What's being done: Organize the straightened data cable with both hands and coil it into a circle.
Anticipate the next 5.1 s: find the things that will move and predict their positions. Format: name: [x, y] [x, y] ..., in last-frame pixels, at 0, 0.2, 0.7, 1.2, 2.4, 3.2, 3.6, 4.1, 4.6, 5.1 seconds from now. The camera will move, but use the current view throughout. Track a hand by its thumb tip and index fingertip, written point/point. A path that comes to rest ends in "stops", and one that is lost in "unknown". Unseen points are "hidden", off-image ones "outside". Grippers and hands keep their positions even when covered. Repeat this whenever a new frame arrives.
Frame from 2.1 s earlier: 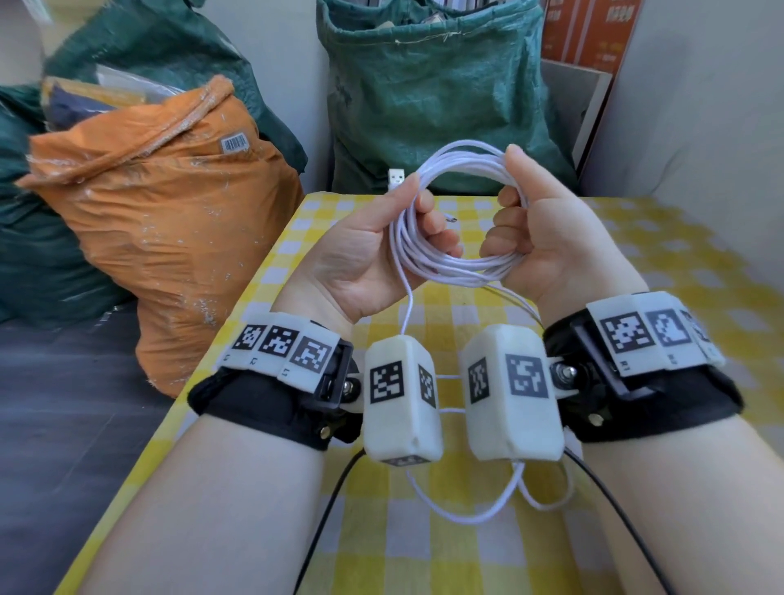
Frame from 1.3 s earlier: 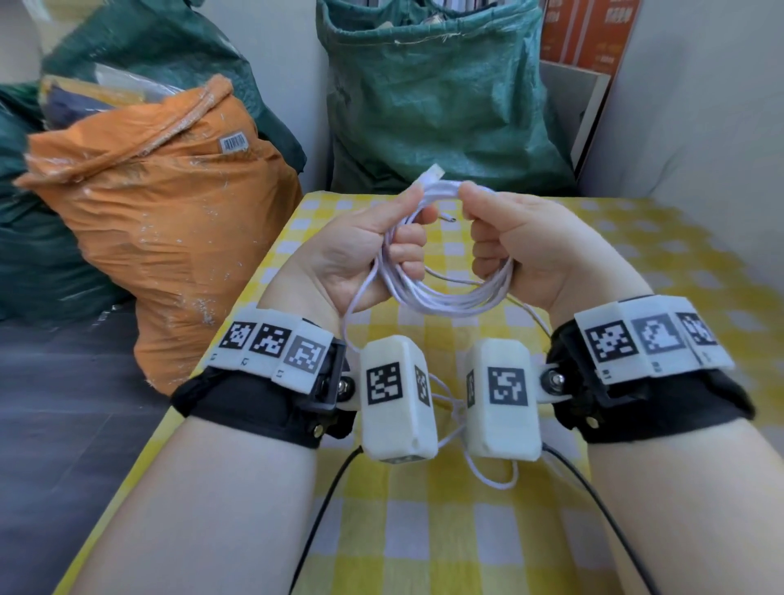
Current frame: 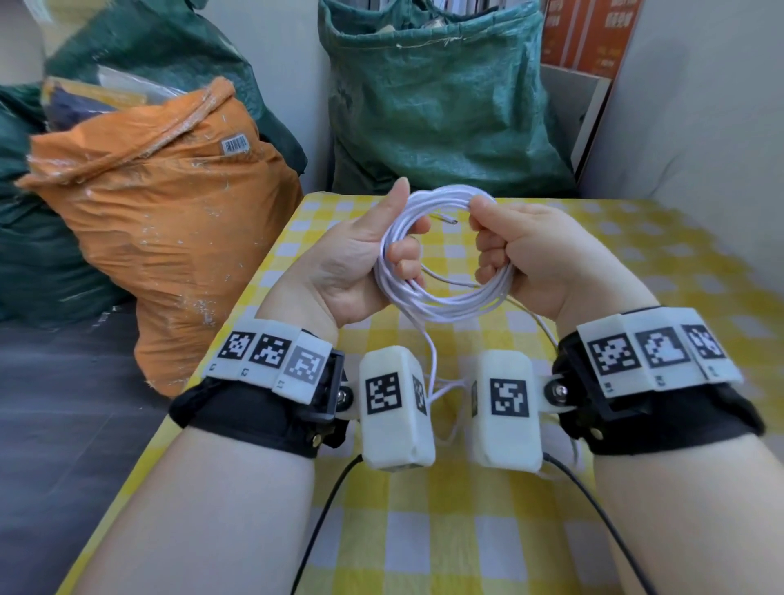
white USB data cable: [445, 254] [454, 220] [442, 276] [461, 230] [464, 224] [437, 237] [431, 225] [414, 236] [407, 238] [462, 194]
left hand: [404, 182]/[428, 227] [401, 184]/[435, 207] [410, 210]/[443, 239] [421, 213]/[445, 213] [401, 190]/[445, 205] [375, 152]/[415, 223] [389, 166]/[394, 210] [403, 176]/[416, 209] [364, 177]/[385, 200] [399, 170]/[421, 200]
right hand: [468, 195]/[473, 223] [495, 178]/[491, 204] [442, 227]/[440, 244] [491, 176]/[499, 208] [515, 160]/[516, 200] [474, 176]/[478, 216] [461, 178]/[485, 179] [391, 316]/[406, 222] [410, 295]/[425, 294] [450, 189]/[452, 207]

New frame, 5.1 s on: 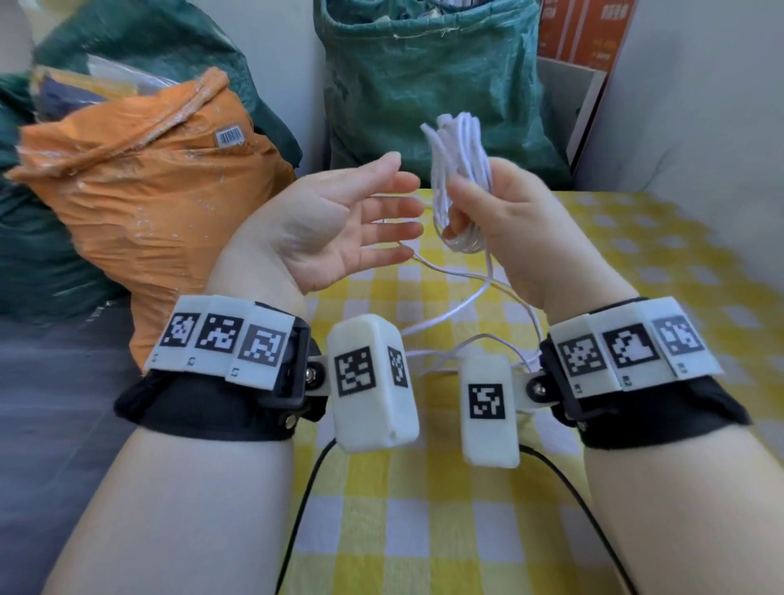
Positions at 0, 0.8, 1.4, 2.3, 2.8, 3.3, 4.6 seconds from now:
white USB data cable: [461, 184] [509, 164] [474, 185] [469, 233] [448, 249] [451, 262] [429, 269]
left hand: [398, 160]/[419, 190] [462, 259]/[472, 286] [373, 224]/[368, 229] [377, 255]/[371, 248] [381, 184]/[429, 221] [443, 242]/[429, 168] [423, 228]/[439, 231]
right hand: [448, 179]/[450, 197] [522, 137]/[515, 148] [534, 131]/[524, 152] [466, 193]/[484, 224] [422, 243]/[429, 264] [422, 237]/[444, 261] [432, 248]/[426, 237]

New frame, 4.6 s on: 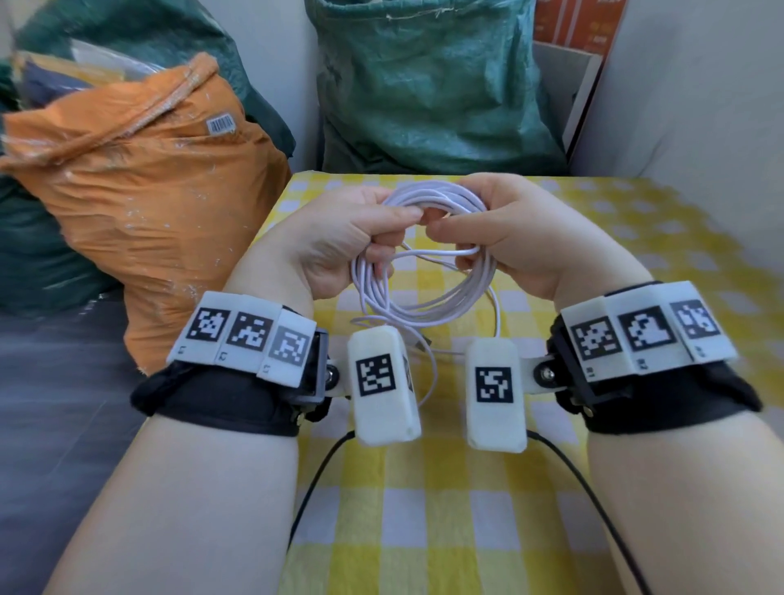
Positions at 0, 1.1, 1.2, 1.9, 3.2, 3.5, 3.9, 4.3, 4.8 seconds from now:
white USB data cable: [424, 254] [411, 242] [401, 230] [410, 233] [372, 250] [374, 243] [399, 230] [418, 267] [388, 254]
left hand: [417, 212]/[434, 215] [401, 203]/[406, 205] [381, 194]/[374, 194] [397, 209]/[399, 203] [346, 222]/[352, 203] [348, 214]/[337, 203] [367, 202]/[371, 188] [393, 254]/[406, 238] [369, 235]/[376, 238]
right hand: [427, 233]/[420, 222] [414, 214]/[427, 214] [422, 200]/[442, 193] [441, 223]/[436, 232] [467, 226]/[481, 222] [454, 241]/[446, 243] [416, 216]/[440, 222] [428, 231]/[453, 251] [437, 191]/[459, 222]

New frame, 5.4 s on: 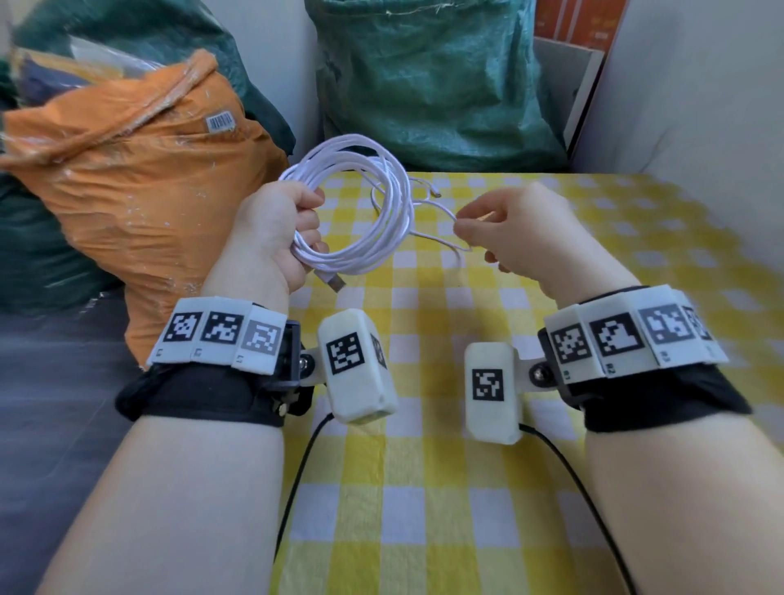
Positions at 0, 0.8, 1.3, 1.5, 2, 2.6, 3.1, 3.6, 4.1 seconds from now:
white USB data cable: [349, 205] [366, 199] [336, 189] [318, 192] [288, 194] [295, 198] [340, 214] [389, 213] [424, 278]
left hand: [315, 206]/[314, 200] [332, 199]/[328, 192] [304, 203]/[292, 200] [292, 212]/[276, 214] [269, 221]/[276, 209] [274, 220]/[271, 210] [321, 176]/[325, 178] [341, 147]/[385, 183] [419, 184]/[415, 252]
right hand: [455, 218]/[453, 225] [424, 242]/[441, 243] [488, 200]/[485, 220] [513, 196]/[497, 209] [556, 183]/[537, 181] [525, 156]/[504, 180] [491, 200]/[475, 205] [513, 167]/[496, 160] [393, 249]/[398, 239]

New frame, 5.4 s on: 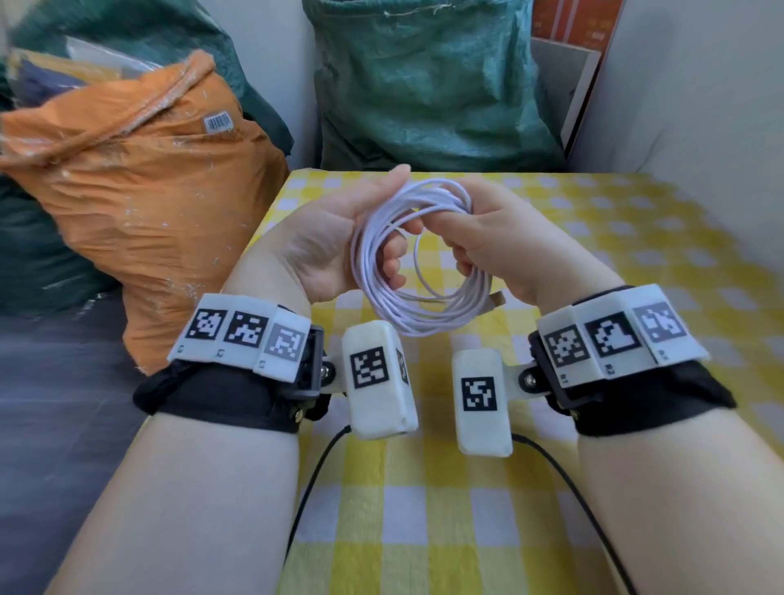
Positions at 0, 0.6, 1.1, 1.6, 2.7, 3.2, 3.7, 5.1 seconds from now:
white USB data cable: [423, 256] [400, 214] [426, 228] [411, 285] [414, 245] [422, 264] [373, 175] [378, 229]
left hand: [412, 172]/[416, 233] [360, 137]/[369, 186] [389, 189]/[400, 216] [426, 212]/[421, 229] [385, 189]/[406, 197] [410, 194]/[421, 246] [295, 118]/[332, 158] [390, 200]/[395, 215]
right hand: [424, 210]/[419, 227] [413, 213]/[424, 224] [441, 197]/[462, 170] [418, 265]/[416, 187] [423, 228]/[430, 192] [413, 231]/[406, 221] [443, 151]/[414, 230] [417, 218]/[423, 203]

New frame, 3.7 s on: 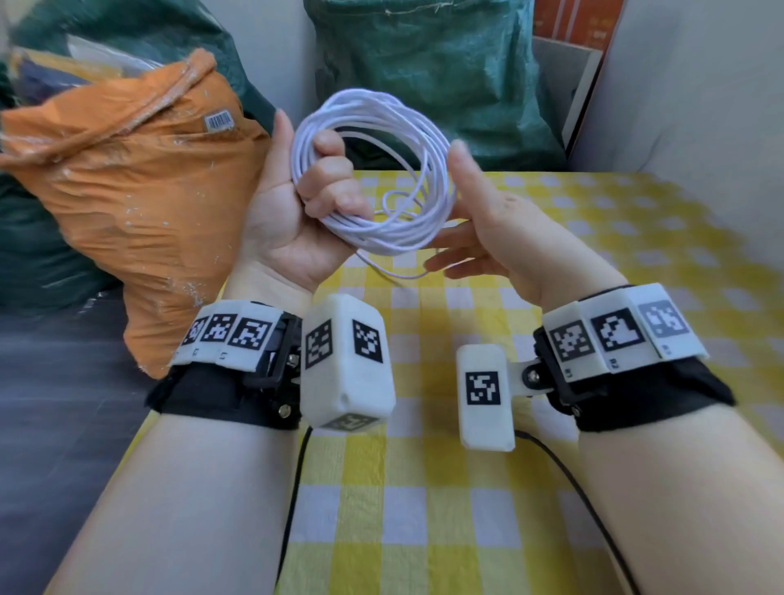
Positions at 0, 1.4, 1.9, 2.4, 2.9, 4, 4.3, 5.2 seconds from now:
white USB data cable: [374, 174] [378, 229] [395, 258] [389, 232] [416, 228] [413, 231] [374, 199] [384, 222]
left hand: [296, 117]/[333, 157] [391, 199]/[396, 214] [417, 199]/[394, 231] [360, 149]/[364, 193] [378, 160]/[414, 198] [399, 198]/[403, 204] [337, 158]/[346, 169] [402, 189]/[419, 200]
right hand: [444, 150]/[415, 229] [418, 217]/[423, 202] [440, 209]/[447, 204] [452, 174]/[448, 201] [430, 194]/[434, 201] [420, 200]/[428, 210] [458, 182]/[441, 207] [389, 239]/[399, 220]

